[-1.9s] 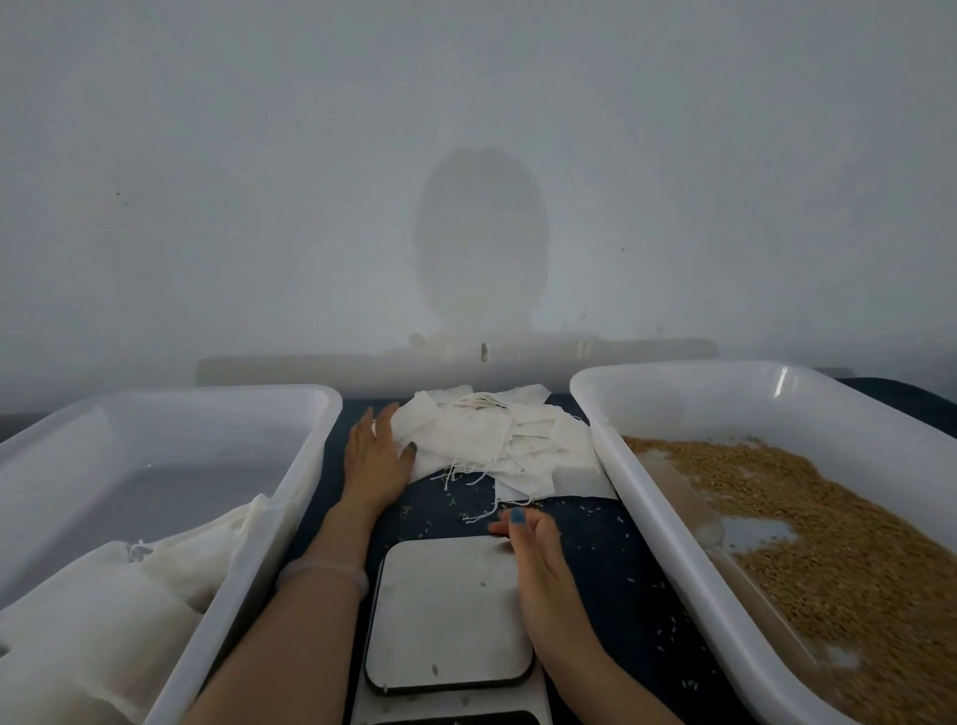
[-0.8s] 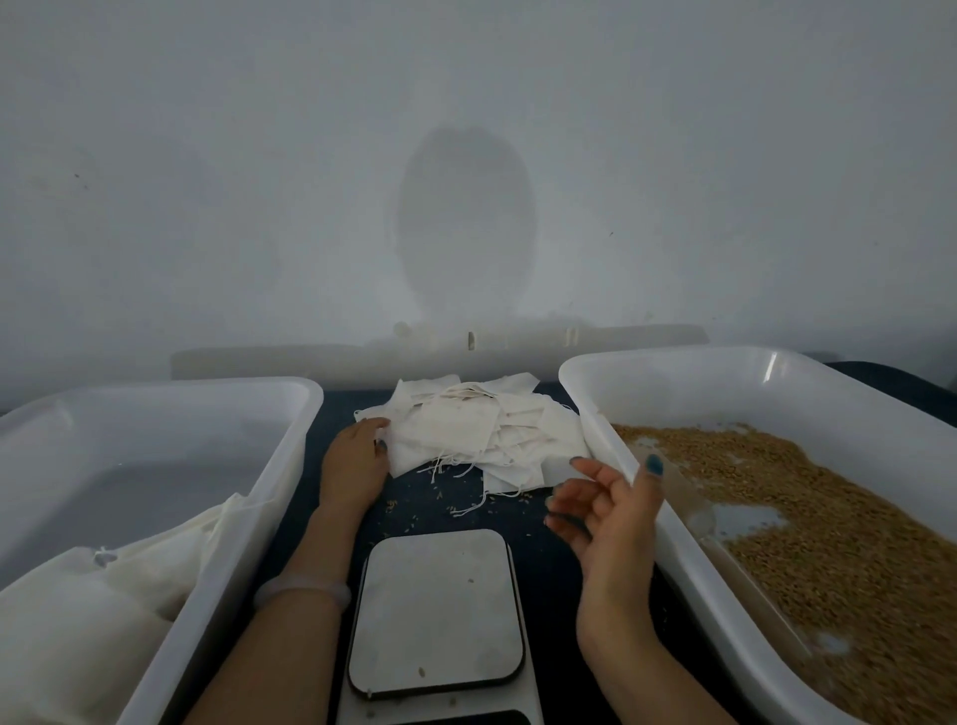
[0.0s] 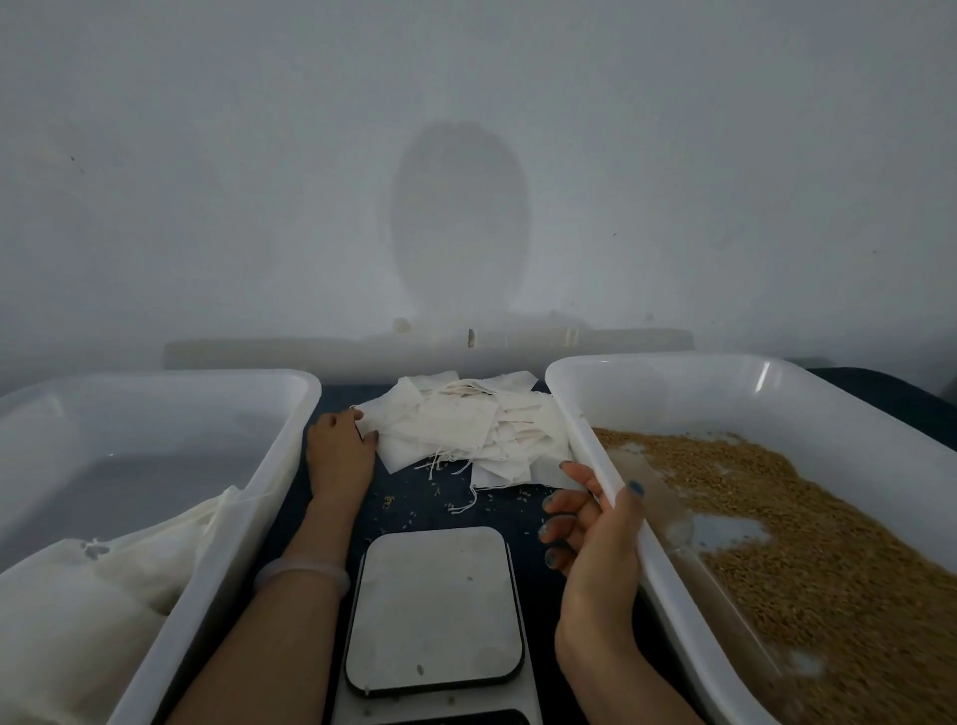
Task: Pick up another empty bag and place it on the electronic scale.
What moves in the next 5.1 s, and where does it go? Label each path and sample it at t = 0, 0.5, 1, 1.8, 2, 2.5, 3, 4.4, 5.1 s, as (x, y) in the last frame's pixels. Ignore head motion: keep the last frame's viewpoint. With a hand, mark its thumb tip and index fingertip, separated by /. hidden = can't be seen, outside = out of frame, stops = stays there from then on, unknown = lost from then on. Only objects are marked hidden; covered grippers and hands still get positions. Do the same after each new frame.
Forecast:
white drawstring filter bag: (389, 407) (388, 404) (414, 420) (458, 481) (456, 473) (455, 493) (454, 527) (456, 526) (450, 497)
left hand: (367, 429)/(356, 417) (359, 422)/(355, 427) (383, 413)/(393, 420) (440, 483)/(436, 469) (447, 491)/(442, 458) (452, 492)/(442, 454) (484, 565)/(460, 477) (505, 546)/(456, 457) (461, 527)/(432, 507)
right hand: (625, 477)/(558, 464) (575, 471)/(533, 484) (479, 498)/(480, 477) (478, 489)/(474, 515) (480, 489)/(470, 486) (475, 496)/(510, 500) (466, 506)/(488, 510) (480, 499)/(482, 496) (474, 533)/(475, 463)

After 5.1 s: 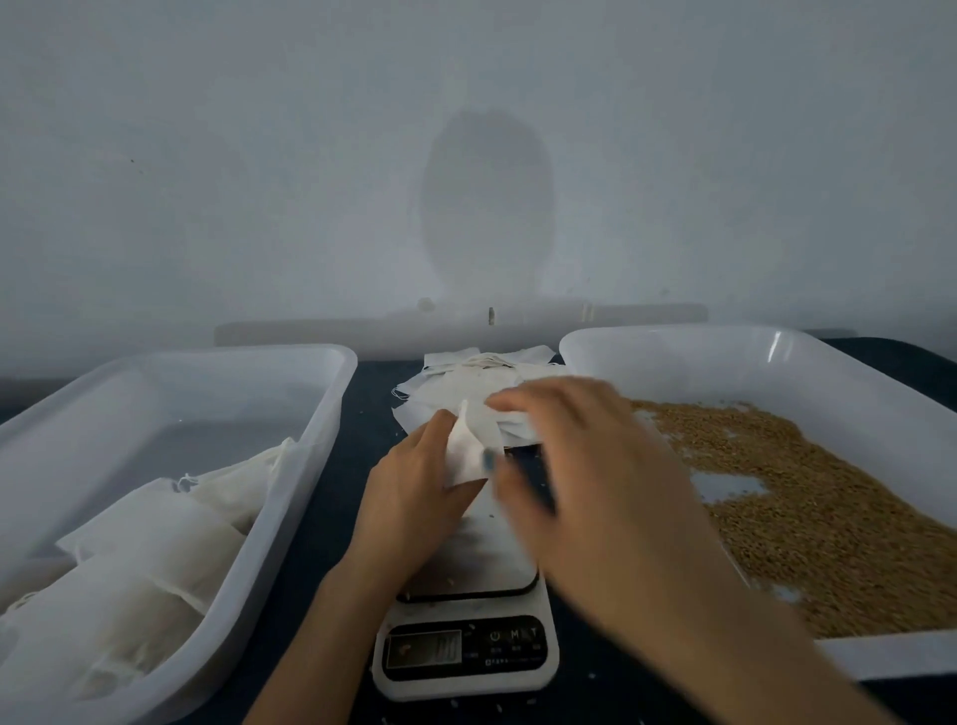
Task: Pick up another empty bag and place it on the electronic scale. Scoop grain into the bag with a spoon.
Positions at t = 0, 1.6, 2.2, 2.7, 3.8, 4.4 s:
white drawstring filter bag: (473, 445) hidden hidden hidden (490, 470) (491, 470)
clear plastic scoop: hidden hidden hidden hidden (589, 387) (571, 378)

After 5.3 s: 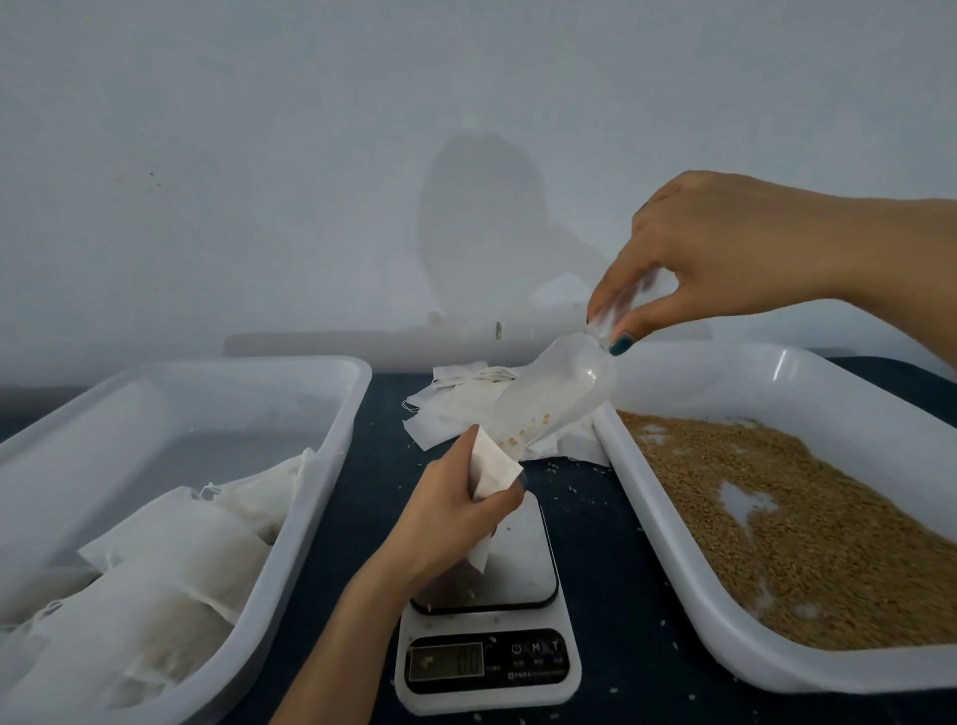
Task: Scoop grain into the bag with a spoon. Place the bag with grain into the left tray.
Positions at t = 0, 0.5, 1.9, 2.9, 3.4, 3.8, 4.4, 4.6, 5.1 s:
white drawstring filter bag: (490, 478) (472, 466) (484, 459) (482, 511) (483, 511) (483, 513) (317, 366) (264, 397) hidden
clear plastic scoop: (583, 368) (600, 354) (702, 494) stops
left hand: (522, 483)/(504, 468) (502, 458)/(487, 438) (474, 407)/(467, 413) (479, 469)/(466, 456) (474, 470)/(466, 453) (479, 490)/(479, 474) (276, 334)/(271, 328) (234, 379)/(232, 372) (326, 392)/(310, 389)
right hand: (607, 346)/(571, 329) (639, 360)/(625, 359) (502, 438)/(501, 442) (506, 480)/(507, 471) (513, 479)/(514, 468) (514, 479)/(513, 469) (528, 474)/(513, 468) stops

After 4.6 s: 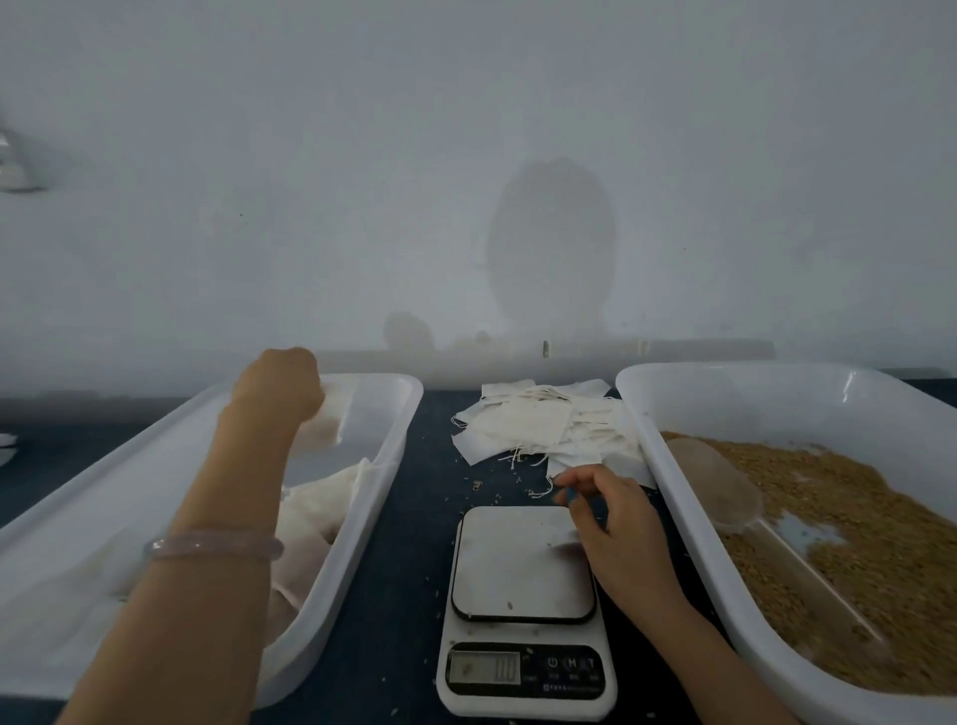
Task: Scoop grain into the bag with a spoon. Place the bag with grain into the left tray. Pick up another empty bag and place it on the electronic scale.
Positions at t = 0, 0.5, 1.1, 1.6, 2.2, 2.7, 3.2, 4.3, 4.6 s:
white drawstring filter bag: (532, 423) (532, 423) (538, 420) (529, 424) (497, 416) (540, 445) (520, 454) (544, 501) (545, 489)
left hand: (303, 394)/(301, 388) (380, 407)/(366, 404) (521, 443)/(537, 415) (503, 422)/(505, 438) (466, 403)/(462, 418) (542, 468)/(522, 420) (490, 451)/(495, 456) (561, 511)/(572, 441) (545, 502)/(551, 449)
right hand: (570, 496)/(555, 487) (572, 493)/(557, 486) (592, 484)/(578, 483) (585, 491)/(574, 487) (582, 494)/(574, 487) (555, 470)/(542, 468) (565, 477)/(579, 464) (549, 476)/(568, 502) (535, 489)/(555, 504)

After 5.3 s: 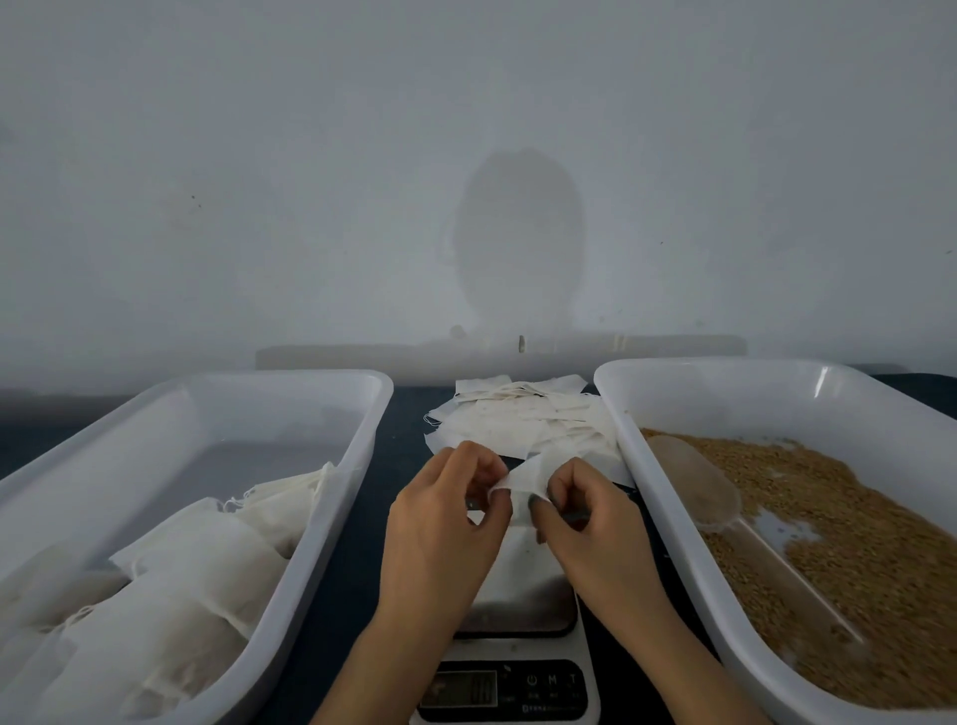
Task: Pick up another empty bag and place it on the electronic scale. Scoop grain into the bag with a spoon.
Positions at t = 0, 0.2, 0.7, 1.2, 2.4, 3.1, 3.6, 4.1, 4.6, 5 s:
white drawstring filter bag: (520, 496) (514, 492) (494, 498) (491, 504) (481, 480) stops
clear plastic scoop: (733, 520) (733, 520) (733, 520) (733, 520) hidden (727, 512) (806, 491) (823, 537) (714, 516) (722, 473)
left hand: (503, 491)/(504, 478) (491, 498)/(502, 477) (476, 483)/(485, 460) (527, 554)/(510, 431) (493, 499)/(485, 483) (486, 501)/(473, 497) (481, 502)/(473, 499) (482, 505)/(477, 495) (488, 504)/(481, 492) (497, 497)/(489, 484)
right hand: (529, 499)/(558, 517) (530, 512)/(547, 516) (498, 530)/(504, 497) (517, 517)/(497, 498) (610, 424)/(595, 376) (735, 528)/(773, 563) (828, 498)/(820, 476) (955, 619)/(949, 590) (687, 574)/(683, 597) (724, 488)/(712, 497)

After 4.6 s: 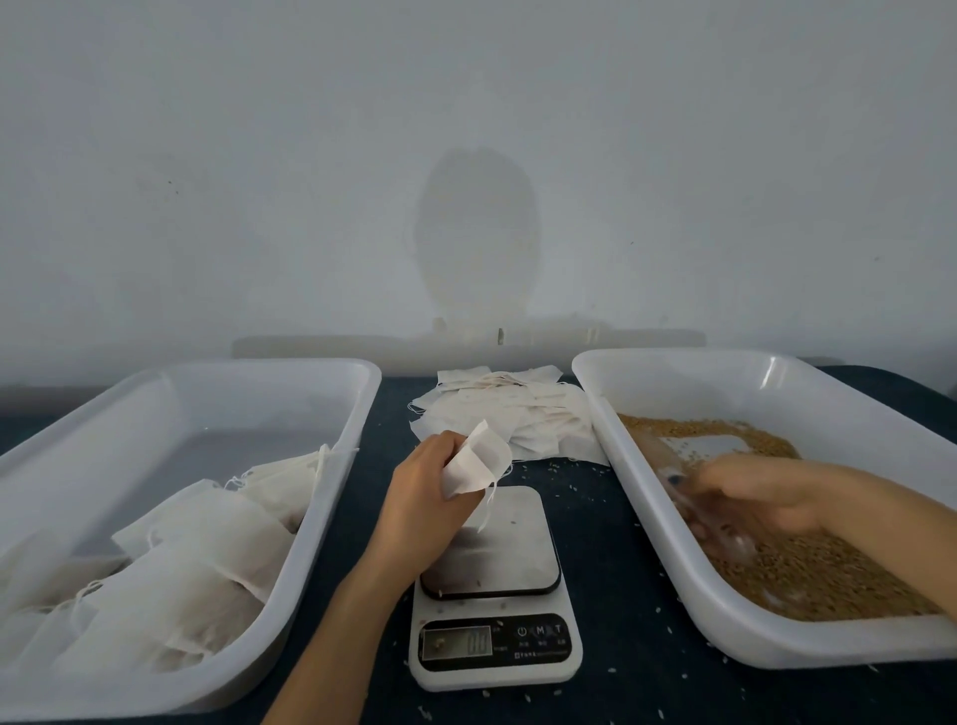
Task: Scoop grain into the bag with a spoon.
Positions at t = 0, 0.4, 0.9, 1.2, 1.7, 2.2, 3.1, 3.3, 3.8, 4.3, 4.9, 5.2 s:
white drawstring filter bag: (474, 463) (474, 461) (472, 463) (476, 466) (488, 475) (486, 477) (467, 470) (469, 476) (477, 496) (485, 504) (477, 510) (478, 511)
clear plastic scoop: (680, 484) (687, 447) (600, 409) (607, 412) (593, 404) (572, 382) (707, 455) (702, 500) (692, 501) stops
left hand: (479, 481)/(475, 469) (488, 474)/(482, 461) (487, 473)/(480, 460) (492, 477)/(482, 458) (513, 484)/(499, 454) (503, 486)/(495, 472) (490, 454)/(492, 443) unknown
right hand: (656, 538)/(652, 558) (689, 461)/(677, 471) (642, 414)/(625, 408) (649, 412)/(630, 404) (622, 393)/(595, 385) (594, 375)/(587, 357) (697, 456)/(720, 483) (697, 507)/(722, 528) (489, 484)/(492, 474) (487, 479)/(499, 497) (546, 474)/(532, 480) (550, 479)/(531, 482)

